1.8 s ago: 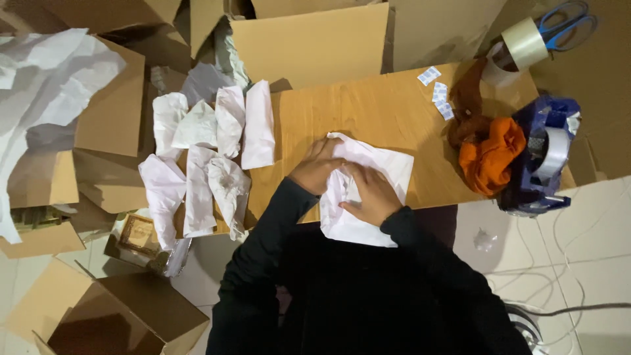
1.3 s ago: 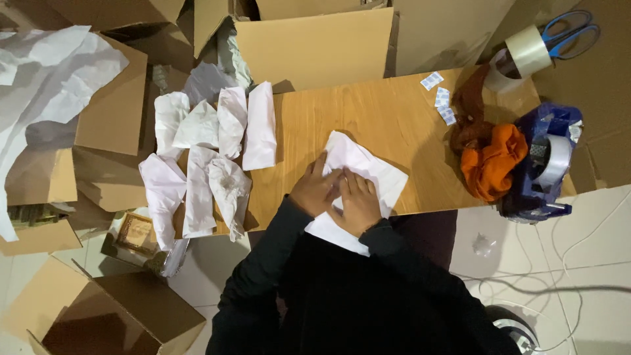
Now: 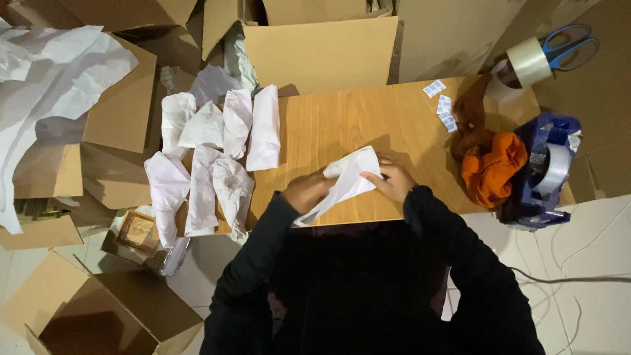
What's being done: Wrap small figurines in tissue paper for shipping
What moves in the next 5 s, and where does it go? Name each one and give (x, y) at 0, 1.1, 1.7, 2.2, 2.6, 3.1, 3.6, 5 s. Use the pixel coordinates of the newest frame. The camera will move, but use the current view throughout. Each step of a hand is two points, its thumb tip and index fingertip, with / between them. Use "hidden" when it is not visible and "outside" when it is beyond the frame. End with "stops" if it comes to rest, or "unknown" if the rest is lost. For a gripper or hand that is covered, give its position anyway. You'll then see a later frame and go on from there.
figurine wrapped in white tissue paper: (347, 180) (343, 183) (346, 179) (346, 178) (337, 175) (333, 173) (327, 178) (329, 178)
left hand: (322, 197)/(339, 176) (326, 236)/(307, 222) (317, 197)/(313, 197) (323, 194)/(313, 193) (317, 189)/(314, 198) (299, 185)/(304, 197) (325, 196)/(309, 190) (300, 184)/(285, 167)
right hand: (362, 175)/(368, 178) (368, 165)/(386, 179) (368, 167)/(385, 178) (369, 166)/(379, 177) (372, 164)/(377, 148) (370, 164)/(370, 151) (331, 194)/(361, 140) (342, 175)/(342, 174)

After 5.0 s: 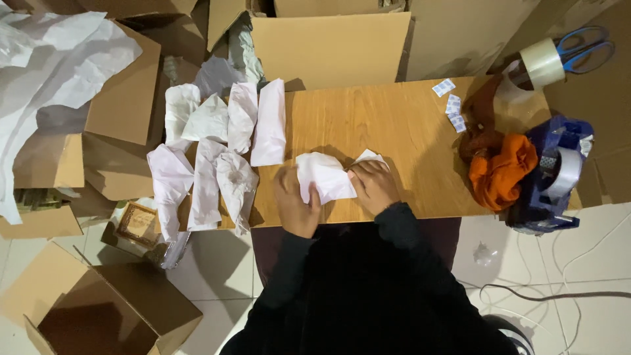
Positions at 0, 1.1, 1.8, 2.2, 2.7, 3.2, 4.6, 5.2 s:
figurine wrapped in white tissue paper: (338, 177) (347, 193) (351, 197) (359, 209) (360, 205) (351, 190) (363, 182) (366, 186)
left hand: (310, 183)/(295, 165) (328, 212)/(345, 184) (330, 219)/(350, 202) (353, 235)/(349, 201) (343, 221)/(348, 196) (339, 203)/(347, 189) (353, 199)/(336, 184) (360, 201)/(336, 191)
right hand: (351, 175)/(351, 173) (354, 211)/(355, 176) (353, 210)/(345, 189) (360, 204)/(350, 194) (370, 214)/(374, 182) (385, 188)/(388, 186) (599, 234)/(606, 238) (567, 204)/(556, 207)

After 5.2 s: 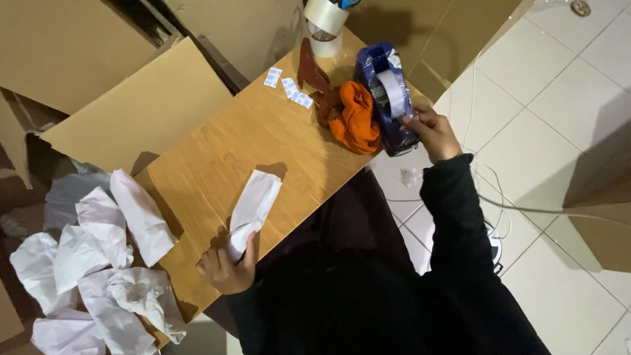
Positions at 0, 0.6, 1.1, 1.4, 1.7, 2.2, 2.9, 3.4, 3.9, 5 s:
left hand: (254, 231)/(227, 240) (254, 232)/(224, 241) (253, 231)/(226, 241) (253, 232)/(227, 248) (252, 232)/(229, 253) (252, 233)/(226, 248) (252, 231)/(225, 240) (252, 231)/(226, 244) (253, 231)/(227, 242) (252, 232)/(226, 247)
right hand: (405, 117)/(401, 124) (419, 129)/(416, 141) (418, 134)/(413, 150) (417, 133)/(408, 151) (417, 134)/(407, 151) (417, 134)/(409, 136) (416, 134)/(409, 133) (417, 134)/(414, 145) (418, 134)/(411, 128) (416, 134)/(411, 129)

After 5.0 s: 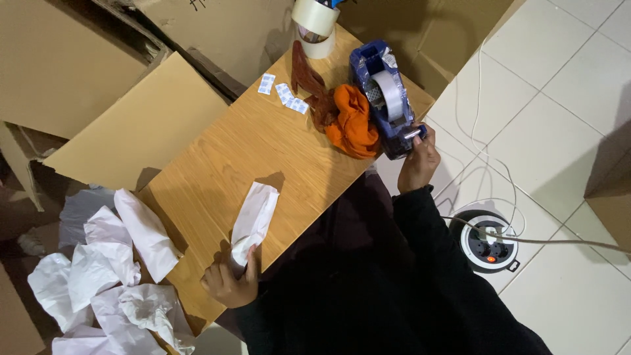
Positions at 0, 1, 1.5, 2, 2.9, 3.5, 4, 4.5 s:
figurine wrapped in white tissue paper: (251, 226) (250, 226) (251, 227) (250, 228) (243, 235) (238, 238) stops
piece of clear tape: hidden hidden (415, 139) (387, 173) (265, 206) (263, 201) (253, 215) (259, 212)
left hand: (254, 246)/(229, 263) (253, 246)/(228, 261) (253, 245)/(231, 263) (251, 247)/(227, 257) (250, 255)/(227, 243) (256, 228)/(252, 228) stops
right hand: (418, 137)/(413, 131) (414, 138)/(411, 131) (417, 144)/(411, 134) (392, 185)/(381, 186) (266, 213)/(261, 193) (271, 204)/(273, 208) (259, 222)/(264, 218) (267, 218)/(271, 213)

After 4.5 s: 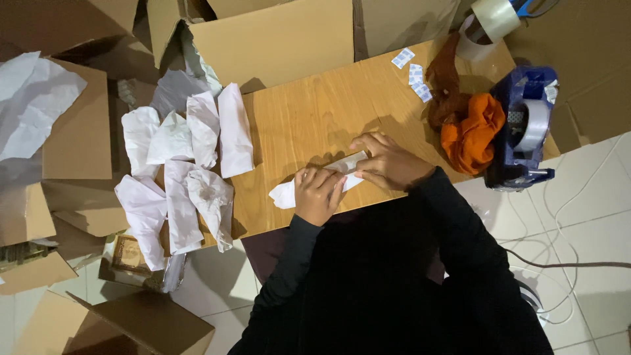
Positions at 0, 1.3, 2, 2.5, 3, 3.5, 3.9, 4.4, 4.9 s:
right hand: (359, 175)/(363, 173) (356, 174)/(363, 170) (376, 157)/(383, 148) (358, 180)/(353, 175) (357, 180)/(353, 175) (357, 178)/(354, 173) (360, 177)/(358, 171) (355, 186)/(354, 170) (354, 181)/(354, 174)

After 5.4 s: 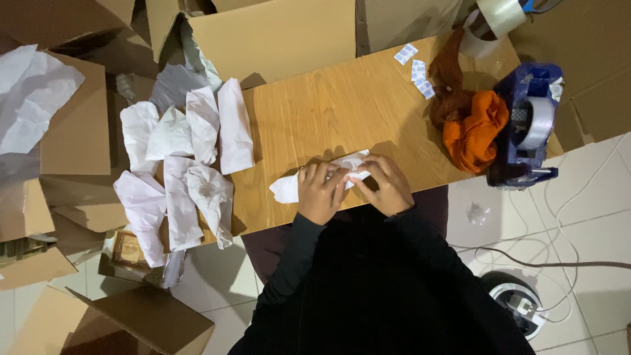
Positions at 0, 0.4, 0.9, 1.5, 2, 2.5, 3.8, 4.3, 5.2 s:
figurine wrapped in white tissue paper: (325, 177) (325, 175) (323, 174) (328, 173) (336, 168) (337, 168) (353, 175) (355, 176) (346, 174)
left hand: (348, 177)/(346, 174) (347, 175)/(345, 171) (334, 183)/(326, 161) (320, 186)/(317, 186) (343, 188)/(336, 190) (351, 191)/(340, 194) (345, 178)/(341, 166) (348, 178)/(342, 169) (354, 186)/(354, 158)
right hand: (355, 180)/(358, 171) (359, 179)/(379, 163) (331, 206)/(342, 182) (325, 202)/(336, 167) (342, 212)/(345, 174) (356, 199)/(350, 177) (369, 188)/(363, 190) (368, 188)/(365, 187) (369, 178)/(366, 174)

